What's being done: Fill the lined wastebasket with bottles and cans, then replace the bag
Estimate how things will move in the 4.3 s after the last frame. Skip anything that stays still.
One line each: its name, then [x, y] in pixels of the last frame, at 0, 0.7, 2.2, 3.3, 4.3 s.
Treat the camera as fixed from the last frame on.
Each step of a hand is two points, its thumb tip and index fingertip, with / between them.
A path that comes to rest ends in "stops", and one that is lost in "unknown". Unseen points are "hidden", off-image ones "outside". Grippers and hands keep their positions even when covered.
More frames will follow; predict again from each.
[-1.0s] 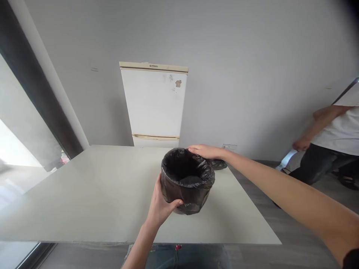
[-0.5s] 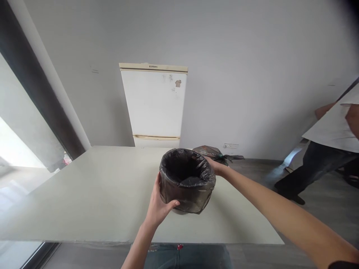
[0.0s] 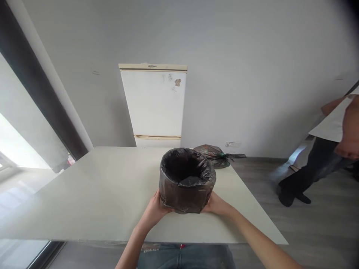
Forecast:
wastebasket lined with a black bag: [187, 181] [176, 172] stops
left hand: [173, 208]/[167, 187] [165, 195]/[161, 186] [137, 177]/[139, 176] [138, 177]/[140, 177] unknown
right hand: [199, 212]/[194, 187] [182, 199]/[180, 180] [198, 171]/[198, 173] stops

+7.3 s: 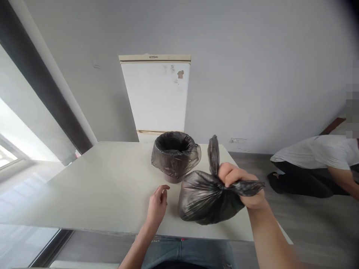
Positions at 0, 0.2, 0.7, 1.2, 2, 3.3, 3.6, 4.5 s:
black trash bag of bottles and cans: [209, 197] [191, 207] [173, 200] [177, 205] [173, 205] [177, 212] [177, 213] [181, 202]
left hand: [165, 192]/[170, 190] [169, 191]/[172, 184] [169, 180]/[168, 180] [171, 184]/[174, 176] [162, 182]/[166, 181] [174, 181]/[177, 177] [168, 190]/[175, 193] [176, 176]/[175, 179]
right hand: [236, 189]/[228, 190] [200, 191]/[197, 194] [182, 181]/[180, 177] [187, 175]/[184, 174] [184, 175]/[180, 178] [186, 170]/[182, 171] [186, 183]/[181, 179] [192, 172]/[194, 167]

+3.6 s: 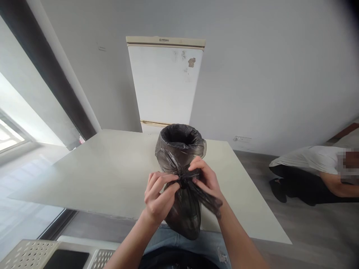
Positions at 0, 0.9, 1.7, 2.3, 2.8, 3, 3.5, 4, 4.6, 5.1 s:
black trash bag of bottles and cans: [184, 205] [187, 195] [183, 193] [182, 194] [180, 195] [180, 193] [180, 193] [181, 194] [182, 184] [176, 179]
left hand: [173, 182]/[181, 185] [182, 168]/[180, 171] [175, 170]/[177, 173] [177, 172]/[182, 169] [173, 171]/[174, 173] [173, 170]/[173, 172] [172, 166]/[173, 168] [173, 167]/[174, 168] [165, 162]/[166, 165] [137, 162]/[134, 163]
right hand: [193, 176]/[188, 172] [199, 165]/[202, 160] [191, 174]/[192, 173] [197, 174]/[192, 177] [187, 176]/[183, 173] [186, 174]/[179, 172] [190, 176]/[187, 179] [187, 170]/[182, 172] [197, 165]/[191, 161] [211, 160]/[213, 158]

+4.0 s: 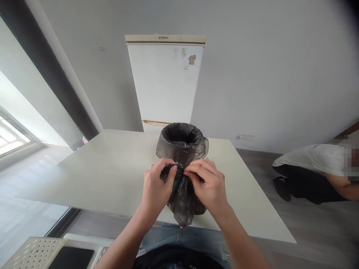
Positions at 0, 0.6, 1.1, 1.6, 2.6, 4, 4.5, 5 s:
black trash bag of bottles and cans: [183, 195] [183, 185] [178, 180] [175, 202] [221, 213] [209, 214] [202, 208] [199, 209]
clear plastic bottle with a teal cap: hidden hidden hidden hidden [201, 207] [160, 201] [101, 150] [107, 150]
orange soda can: hidden hidden hidden hidden [220, 208] [211, 202] stops
left hand: [174, 167]/[175, 168] [166, 163]/[167, 165] [138, 162]/[135, 163] [136, 183]/[139, 177] [177, 200]/[188, 191] [144, 202]/[133, 190] [101, 138]/[93, 144] [117, 146]/[102, 141]
right hand: [188, 170]/[183, 172] [198, 165]/[192, 161] [213, 160]/[215, 157] [219, 167]/[216, 170] [274, 200]/[253, 209] [256, 189]/[243, 202] [251, 187]/[241, 201] [249, 187]/[241, 202]

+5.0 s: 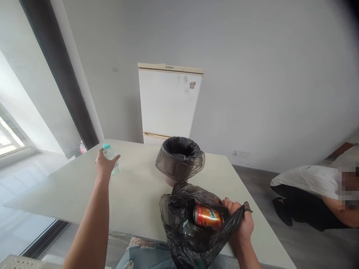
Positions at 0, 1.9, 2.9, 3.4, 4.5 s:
clear plastic bottle with a teal cap: [111, 158] [120, 160] [118, 162] stops
orange soda can: [208, 217] [209, 217] [209, 217] [214, 218] [137, 166]
left hand: [120, 155]/[106, 150] [126, 171]/[119, 168] [136, 176]/[130, 171] [204, 225]/[213, 212] [141, 172]/[133, 165]
right hand: [245, 203]/[238, 218] [243, 202]/[237, 219] [246, 203]/[239, 219] [244, 204]/[238, 219] [233, 202]/[233, 216]

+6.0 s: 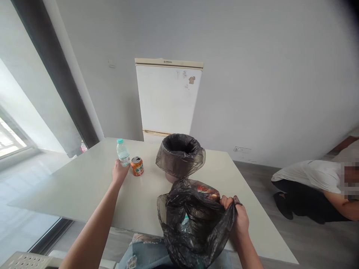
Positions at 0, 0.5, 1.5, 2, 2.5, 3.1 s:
black trash bag of bottles and cans: [195, 221] [195, 221] [196, 220] [208, 226] [202, 226] [194, 223]
orange soda can: [137, 167] [137, 167] [141, 161] stops
orange soda can: [208, 192] [207, 191] [209, 191] [207, 212] [206, 212] [135, 178]
left hand: [131, 164]/[123, 161] [136, 177]/[130, 169] [148, 167]/[138, 161] [204, 213]/[208, 201] [204, 223]/[206, 201] [141, 182]/[133, 178]
right hand: [230, 198]/[231, 212] [232, 198]/[231, 212] [241, 199]/[236, 211] [261, 205]/[253, 213] [247, 202]/[242, 209] [240, 201]/[238, 207]

